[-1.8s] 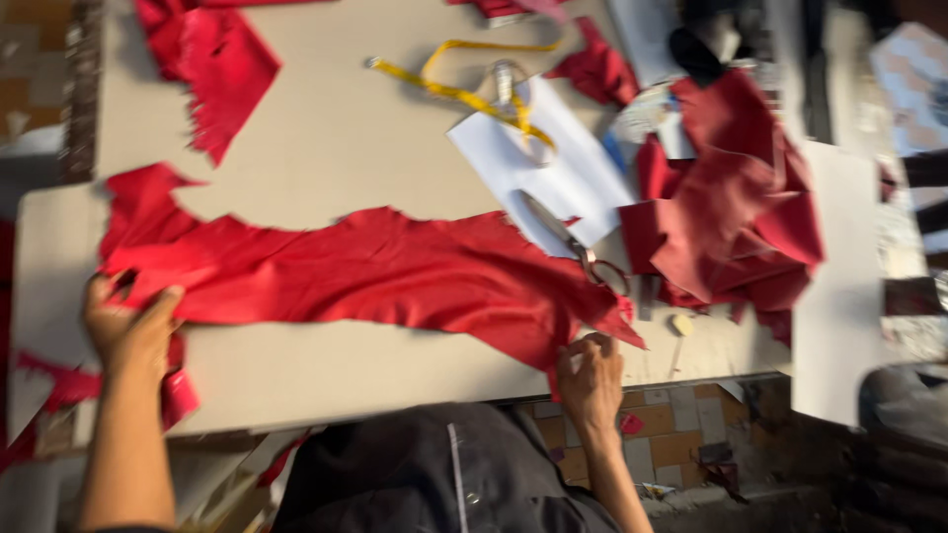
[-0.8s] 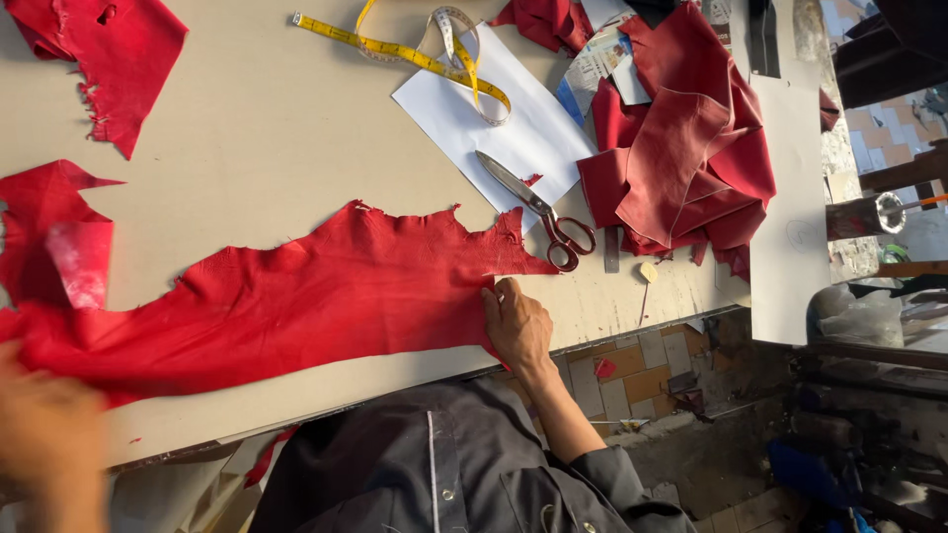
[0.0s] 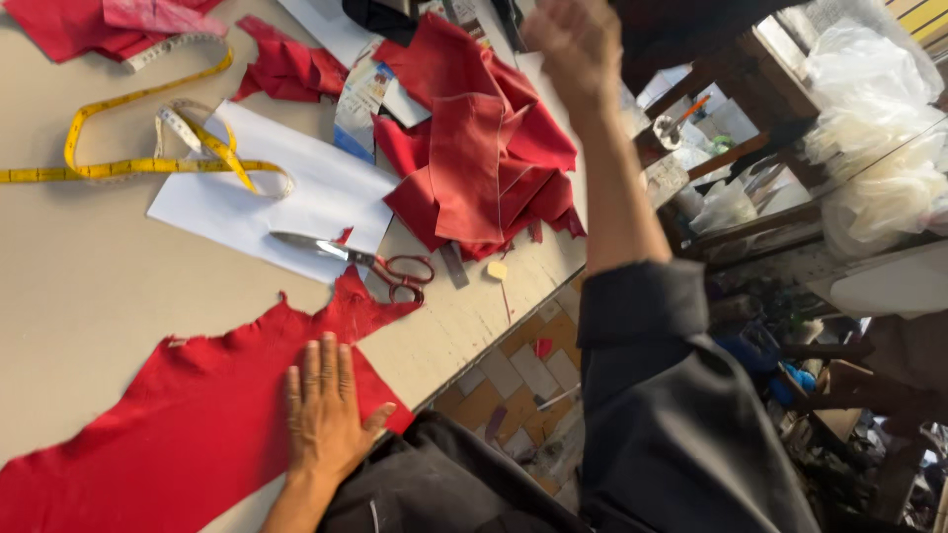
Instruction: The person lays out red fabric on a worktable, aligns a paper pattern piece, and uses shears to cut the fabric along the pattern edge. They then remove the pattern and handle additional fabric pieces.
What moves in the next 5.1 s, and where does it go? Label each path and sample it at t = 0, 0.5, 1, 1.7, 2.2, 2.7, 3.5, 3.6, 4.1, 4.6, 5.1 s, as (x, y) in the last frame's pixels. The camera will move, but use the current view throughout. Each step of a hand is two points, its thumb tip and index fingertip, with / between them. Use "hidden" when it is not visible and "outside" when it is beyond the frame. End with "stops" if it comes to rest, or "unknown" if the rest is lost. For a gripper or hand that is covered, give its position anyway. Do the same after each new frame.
long red leather piece: (207, 422) (207, 422) (207, 422) (207, 422) (207, 422) (207, 422) (148, 461) (155, 458) outside stops
rectangular red leather piece: hidden hidden hidden (263, 414) (275, 405) (306, 378) (343, 345) (378, 341) (340, 369) (340, 369) (333, 377)
left hand: (389, 400)/(333, 341) (140, 475)/(46, 449) (311, 493)/(257, 432) (195, 479)/(158, 469) (195, 485)/(168, 482) outside outside outside (221, 496)/(180, 439) (135, 530)/(130, 482) outside
right hand: (515, 43)/(521, 29) (474, 200)/(489, 193) (362, 430)/(362, 420) (361, 363)/(366, 330) (367, 367)/(378, 342) (379, 341)/(386, 333) (386, 305)/(410, 300) (416, 301)/(442, 284) (329, 376)/(339, 322) (326, 374)/(336, 319) (319, 353)/(316, 333)

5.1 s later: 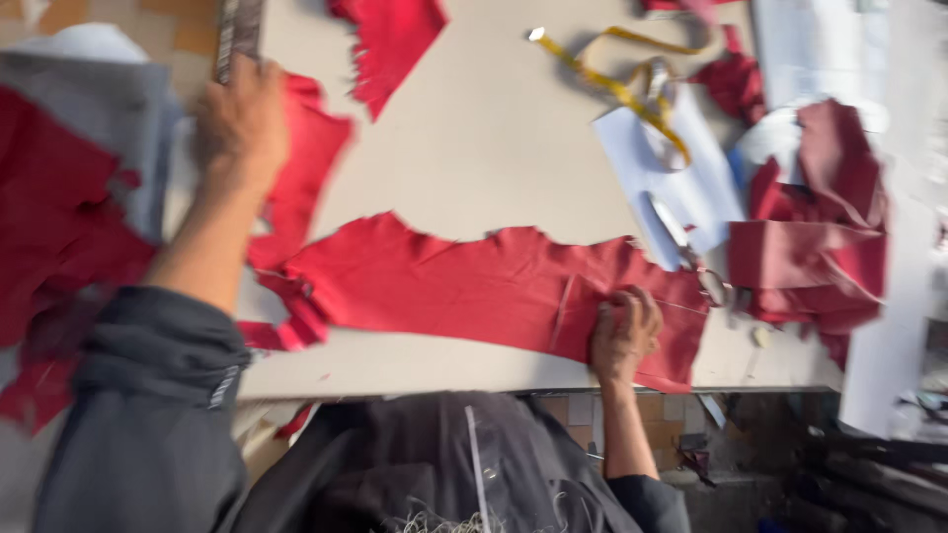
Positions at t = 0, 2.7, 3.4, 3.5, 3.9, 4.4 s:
rectangular red leather piece: (630, 329) (529, 111) stops
wide jagged red leather scrap: (304, 155) (390, 84) stops
curved paper pattern: hidden hidden (471, 329) (464, 327) (717, 250) (519, 349)
left hand: (284, 75)/(268, 66) (439, 336)/(428, 276) (390, 343)/(392, 294) (388, 339)/(388, 299) (427, 354)/(429, 313) (368, 324)/(375, 289)
right hand: (603, 301)/(613, 286) (766, 226)/(757, 191) (579, 360)/(527, 338) (581, 353)/(532, 326) (656, 322)/(653, 305) (578, 350)/(583, 338)

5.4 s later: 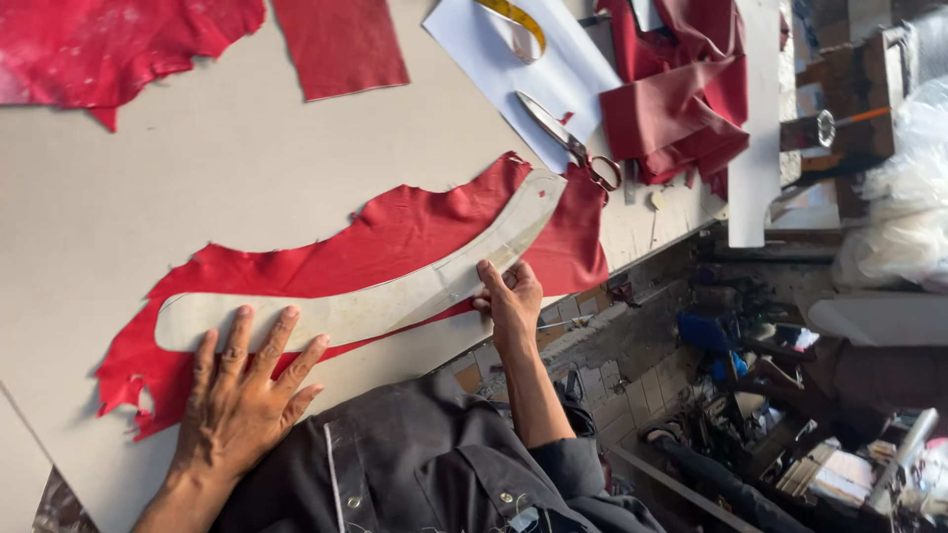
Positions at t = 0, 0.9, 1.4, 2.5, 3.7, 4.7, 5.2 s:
curved paper pattern: (388, 303) (409, 286) (400, 291) (359, 306) stops
red-handled shears: (575, 145) (575, 145) (575, 145) (575, 145) (611, 135) (594, 112) (594, 112)
pale yellow tailor's chalk: (656, 198) (656, 198) (656, 198) (656, 198) hidden (446, 241) (414, 254)
left hand: (321, 388)/(324, 336) (317, 372)/(315, 329) (306, 377)/(302, 335) (305, 336)/(275, 335) (298, 317)/(227, 307) (281, 333)/(209, 290) (299, 334)/(223, 290)
right hand: (483, 262)/(491, 263) (534, 184)/(560, 161) (528, 189)/(554, 164) (461, 263)/(457, 227) (619, 177)/(623, 154) (445, 244)/(442, 236) (411, 256)/(409, 245)

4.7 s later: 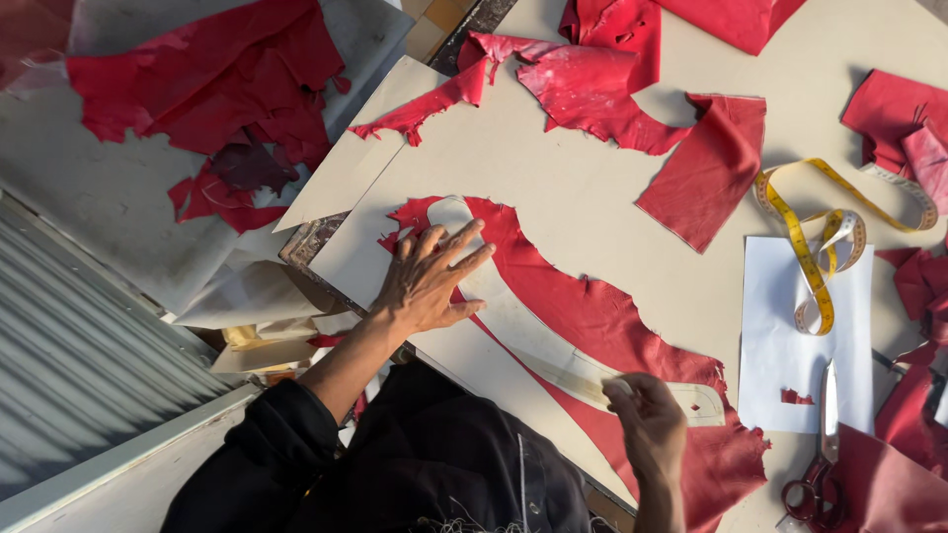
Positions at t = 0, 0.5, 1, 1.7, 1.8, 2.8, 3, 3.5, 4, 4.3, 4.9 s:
curved paper pattern: (541, 348) (541, 348) (541, 348) (541, 348) (541, 348) (541, 348) (541, 348) (541, 348) (541, 348) (541, 348) (562, 368)
jacket photo printout: (807, 333) (807, 333) (807, 333) (826, 328) (828, 331) (800, 340) (788, 322) (772, 335) (781, 326) stops
pale yellow tailor's chalk: (615, 386) (582, 362) (584, 347) hidden hidden hidden hidden hidden hidden hidden hidden
left hand: (477, 309)/(486, 250) (486, 320)/(493, 257) (489, 323)/(491, 267) (493, 307)/(505, 247) (494, 297)/(501, 240) (496, 306)/(493, 254) (499, 316)/(495, 261) (471, 309)/(472, 258) (469, 310)/(466, 262) (477, 311)/(478, 261) (477, 306)/(488, 256)
right hand: (613, 387)/(616, 381) (586, 365)/(591, 358) (576, 353)/(585, 341) (726, 380)/(804, 365) (736, 370)/(809, 356) (777, 394)/(774, 382) (796, 387)/(796, 369) (797, 368)/(794, 340) (779, 427)/(804, 407) (675, 430)/(675, 413) (725, 423)/(744, 418)

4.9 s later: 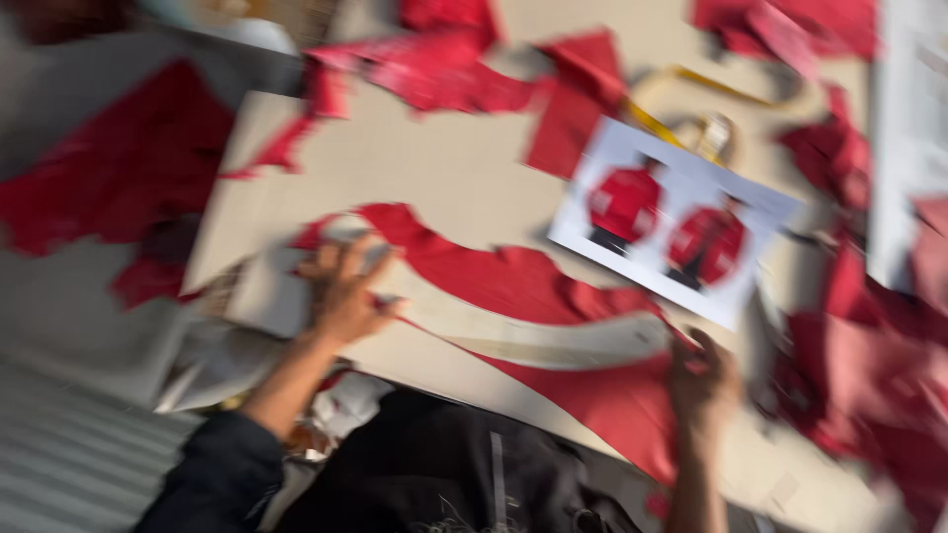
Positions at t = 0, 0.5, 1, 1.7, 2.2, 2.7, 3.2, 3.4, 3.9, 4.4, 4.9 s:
long red leather piece: (511, 289) (511, 289) (511, 289) (511, 289) (511, 289) (507, 295) (507, 287) (491, 282) stops
curved paper pattern: (496, 336) (463, 322) (457, 322) (467, 324) (467, 324) (468, 327) (484, 329) (469, 328) stops
left hand: (403, 303)/(396, 252) (607, 362)/(640, 352) (590, 365)/(633, 353) (595, 362)/(643, 353) (596, 358)/(642, 351) (363, 268)/(367, 252) (358, 266)/(322, 212) (359, 266)/(324, 214) (359, 273)/(329, 232) (351, 278)/(320, 236) (359, 273)/(329, 232)
right hand: (677, 341)/(694, 330) (675, 328)/(682, 326) (675, 321)/(689, 318) (659, 309)/(670, 310) (715, 338)/(733, 328) (707, 429)/(710, 425) (634, 355)/(669, 339) (635, 359)/(677, 341) (633, 361)/(674, 343) stops

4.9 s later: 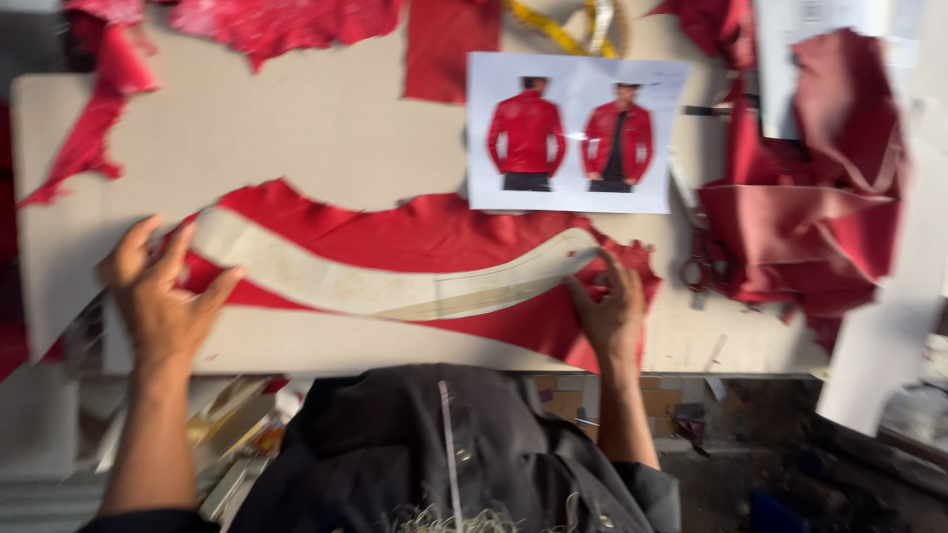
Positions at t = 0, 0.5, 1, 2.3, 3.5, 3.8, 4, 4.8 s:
pale yellow tailor's chalk: hidden hidden (521, 281) (388, 270) (394, 268) (363, 269) (424, 274) (548, 247)
left hand: (250, 269)/(194, 232) (246, 266)/(191, 223) (305, 281)/(271, 237) (367, 293)/(267, 237) (415, 301)/(308, 255) (415, 305)/(308, 259) (430, 298)/(311, 261) (426, 302)/(303, 260)
right hand: (567, 282)/(600, 250) (567, 279)/(602, 247) (512, 283)/(521, 259) (386, 267)/(378, 255) (398, 271)/(392, 259) (376, 279)/(362, 266) (432, 282)/(421, 271) (557, 255)/(551, 246)

